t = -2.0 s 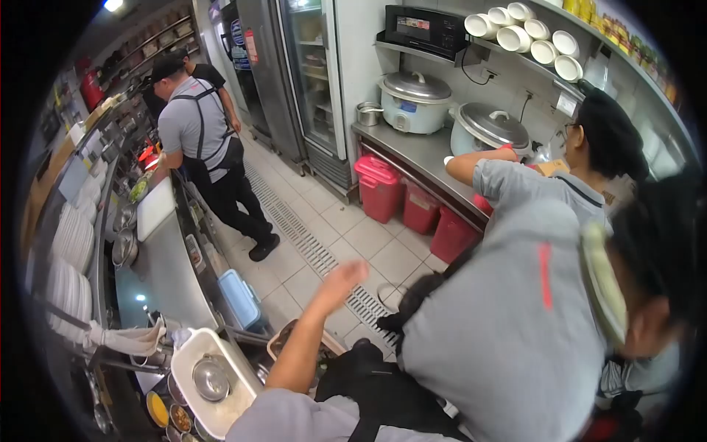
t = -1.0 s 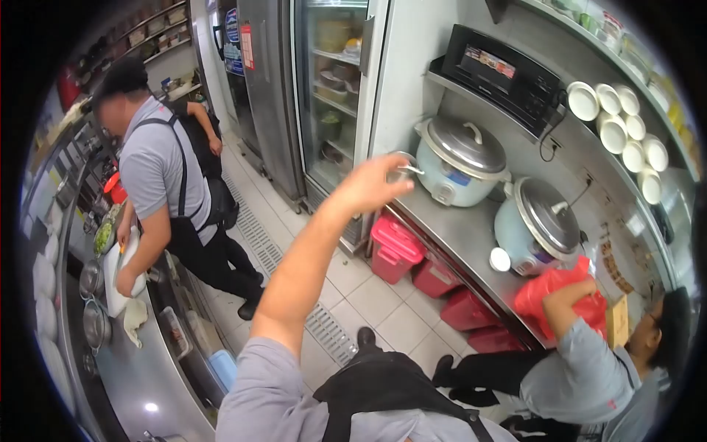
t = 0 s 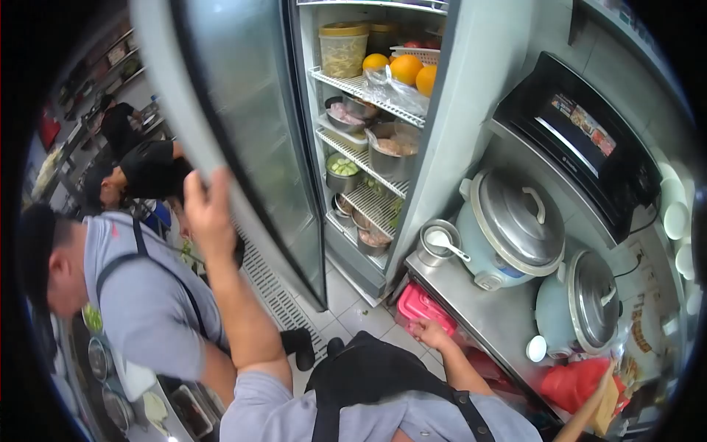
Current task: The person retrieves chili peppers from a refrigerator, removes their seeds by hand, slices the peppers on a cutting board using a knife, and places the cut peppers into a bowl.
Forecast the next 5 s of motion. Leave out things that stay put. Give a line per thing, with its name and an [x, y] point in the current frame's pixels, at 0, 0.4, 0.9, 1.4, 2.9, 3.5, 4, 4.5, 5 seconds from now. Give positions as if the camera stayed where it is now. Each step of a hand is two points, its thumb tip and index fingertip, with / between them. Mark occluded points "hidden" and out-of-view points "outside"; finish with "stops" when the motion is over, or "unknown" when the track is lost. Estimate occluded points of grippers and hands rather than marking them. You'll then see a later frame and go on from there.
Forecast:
glass refrigerator door: [249, 144] [204, 145] [205, 112] stops
white plastic basket of tomatoes: [418, 54] [418, 54] [418, 54] [433, 51] [316, 60] [313, 72] [308, 81] [313, 86] [313, 87]
small yellow-lidded tub: hidden [448, 29] [448, 29] [448, 29] hidden [426, 28] [408, 22] [384, 20] [384, 20]
left hand: [215, 169]/[214, 177] [132, 189]/[133, 184] [364, 61]/[350, 43] [409, 37]/[404, 33] [280, 58]/[280, 60] [278, 67]/[279, 69] [277, 71]/[275, 74] stops
right hand: [407, 329]/[407, 322] [403, 308]/[402, 300] [384, 216]/[376, 198] [368, 111]/[371, 89] [439, 43]/[459, 41] [416, 26]/[431, 23] [397, 22]/[402, 11] [409, 35]/[418, 34] [438, 70]/[450, 72]

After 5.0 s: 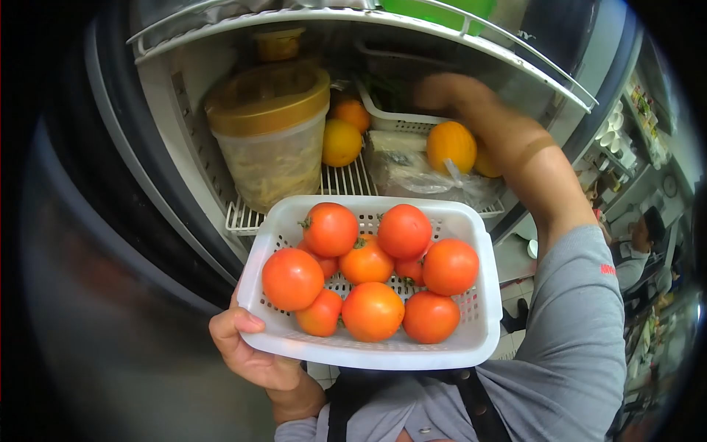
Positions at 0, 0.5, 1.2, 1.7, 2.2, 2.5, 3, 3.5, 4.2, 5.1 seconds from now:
white plastic basket of tomatoes: [371, 281] [440, 197] [482, 99] [512, 134] [512, 134] [512, 134] hidden hidden hidden hidden
slim green chili peppers: hidden [493, 73] [529, 257] [550, 257] [568, 330] [597, 359] [619, 387] [607, 409] [591, 417] outside
left hand: [286, 335]/[246, 318] [338, 245]/[280, 218] [430, 71]/[408, 60] [378, 90]/[350, 52] [551, 332]/[551, 324] [590, 351]/[586, 346] [617, 378]/[617, 375] [602, 398]/[596, 401] [583, 410]/[580, 412] [556, 426]/[560, 429]
right hand: [406, 106]/[408, 99] [484, 84]/[477, 67] [531, 246]/[526, 236] [552, 248]/[546, 246] [574, 324]/[571, 317] [602, 356]/[598, 347] [622, 385]/[618, 374] [608, 407]/[604, 402] [595, 414]/[592, 405] outside

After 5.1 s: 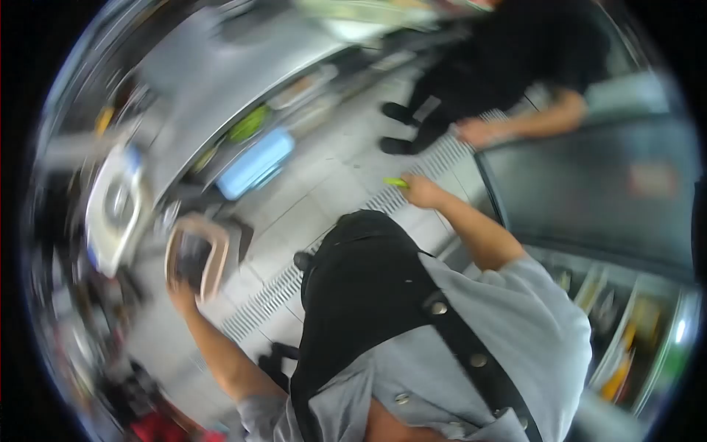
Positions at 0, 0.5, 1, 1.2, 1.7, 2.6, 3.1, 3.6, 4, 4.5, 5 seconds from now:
glass refrigerator door: [591, 193] [605, 181] hidden hidden hidden hidden hidden hidden hidden hidden hidden
slim green chili peppers: [397, 182] [540, 128] hidden hidden hidden [195, 306] [185, 331] [199, 290] [192, 287] [205, 347] [203, 344]
left hand: [184, 274]/[170, 269] [278, 299]/[278, 298] [312, 305]/[304, 306] [310, 318]/[309, 323] [281, 325]/[281, 326] [193, 313]/[191, 309] [179, 333]/[183, 336] [203, 333]/[207, 336] [206, 346]/[208, 349] [206, 345]/[211, 348] [204, 349]/[202, 352]
right hand: [401, 189]/[401, 185] [543, 132]/[544, 130] [459, 113]/[463, 118] [426, 123]/[430, 129] [347, 194]/[354, 194] [205, 313]/[206, 303] [194, 328]/[197, 338] [209, 291]/[208, 299] [204, 293]/[206, 298] [211, 353]/[212, 359] [211, 344]/[214, 355]

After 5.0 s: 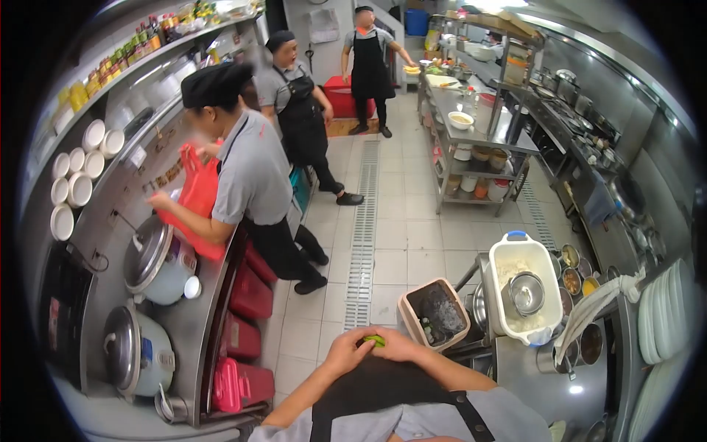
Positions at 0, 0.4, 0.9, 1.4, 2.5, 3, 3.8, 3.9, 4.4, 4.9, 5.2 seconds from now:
slim green chili peppers: [374, 340] [370, 337] [333, 374] [289, 411] outside hidden hidden hidden hidden hidden hidden
left hand: [370, 341]/[370, 332] [309, 361]/[293, 348] [137, 435]/[126, 433] outside/[129, 441] outside unknown
right hand: [369, 348]/[359, 335] [363, 350]/[360, 349] [329, 384]/[325, 384] [286, 419]/[283, 417] outside unknown

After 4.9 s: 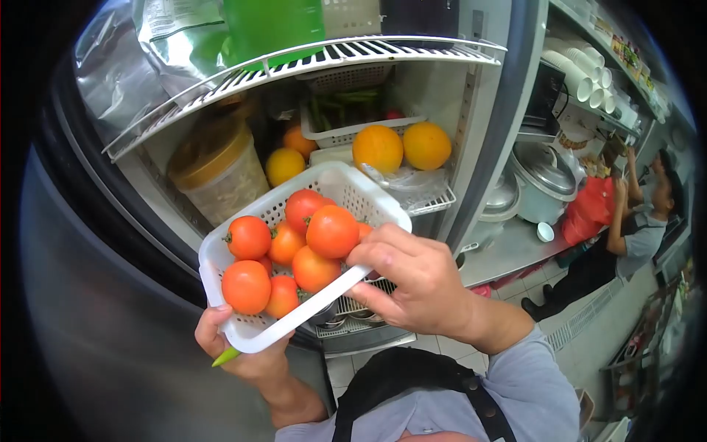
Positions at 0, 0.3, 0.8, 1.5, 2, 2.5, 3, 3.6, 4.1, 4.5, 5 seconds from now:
white plastic basket of tomatoes: [298, 252] [296, 248] [295, 272] [288, 290] [281, 293] [285, 287] [291, 274] [299, 225] [290, 193] [358, 128] [366, 103]
slim green chili peppers: [228, 356] [230, 347] [208, 362] [205, 366] [200, 374] [203, 372] [207, 364] [195, 327] [196, 303] [235, 172] [297, 103]
plump red-orange pepper: hidden hidden hidden hidden hidden hidden hidden [322, 92] [410, 136] [538, 272] [509, 343]
long orange-green pepper: hidden hidden hidden hidden hidden hidden hidden hidden hidden [523, 320] [508, 383]
left hand: [292, 324]/[216, 308] [274, 315]/[233, 316] [227, 332]/[218, 335] [233, 352]/[214, 343] [230, 366]/[211, 348] [238, 363]/[212, 346] [241, 350]/[213, 334] [217, 303]/[200, 292] [201, 276]/[192, 265] [279, 138]/[256, 133] [339, 102]/[311, 91]
right hand: [349, 288]/[354, 260] [382, 236]/[364, 213] [355, 126]/[357, 121] [346, 134]/[356, 125] [345, 130]/[349, 122] [338, 125]/[332, 113] [320, 118]/[317, 98] [323, 106]/[299, 72] [405, 128]/[383, 93] [524, 287]/[568, 253] [502, 353]/[524, 323]

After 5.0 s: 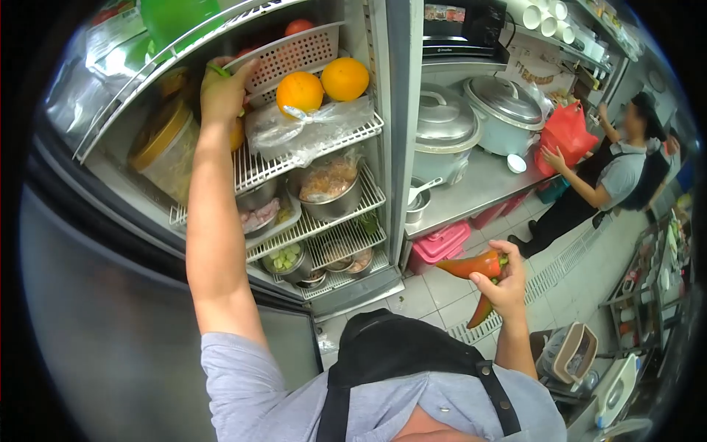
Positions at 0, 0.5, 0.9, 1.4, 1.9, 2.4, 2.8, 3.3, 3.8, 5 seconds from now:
glass refrigerator door: [133, 337] [133, 337] [189, 362] [251, 359] [586, 348] [586, 348] hidden hidden hidden hidden
slim green chili peppers: [221, 73] [312, 346] [312, 420] outside [547, 336] [607, 302] [614, 302] [623, 307] [627, 309] [621, 324]
plump red-orange pepper: [475, 265] [506, 295] [552, 315] [559, 349] [596, 341] [611, 306] [616, 305] [625, 310] [628, 313] [621, 330]
long orange-green pepper: [482, 309] [521, 327] [552, 351] [555, 383] [595, 368] [610, 331] [607, 317] [620, 334] [628, 332] [617, 343]
left hand: [255, 61]/[233, 60] [333, 327]/[324, 321] outside [366, 428]/[363, 430] [553, 349]/[551, 333] [606, 313]/[610, 300] [613, 305]/[618, 297] [621, 305]/[628, 302] [626, 306]/[630, 310] [620, 324]/[624, 329]
right hand: [469, 277]/[488, 242] [510, 298]/[511, 271] [549, 322]/[557, 297] [555, 357]/[559, 336] [591, 351]/[595, 327] [618, 305]/[614, 300] [622, 307]/[617, 303] [626, 314]/[623, 311] [630, 317]/[628, 315] [621, 334]/[620, 330]

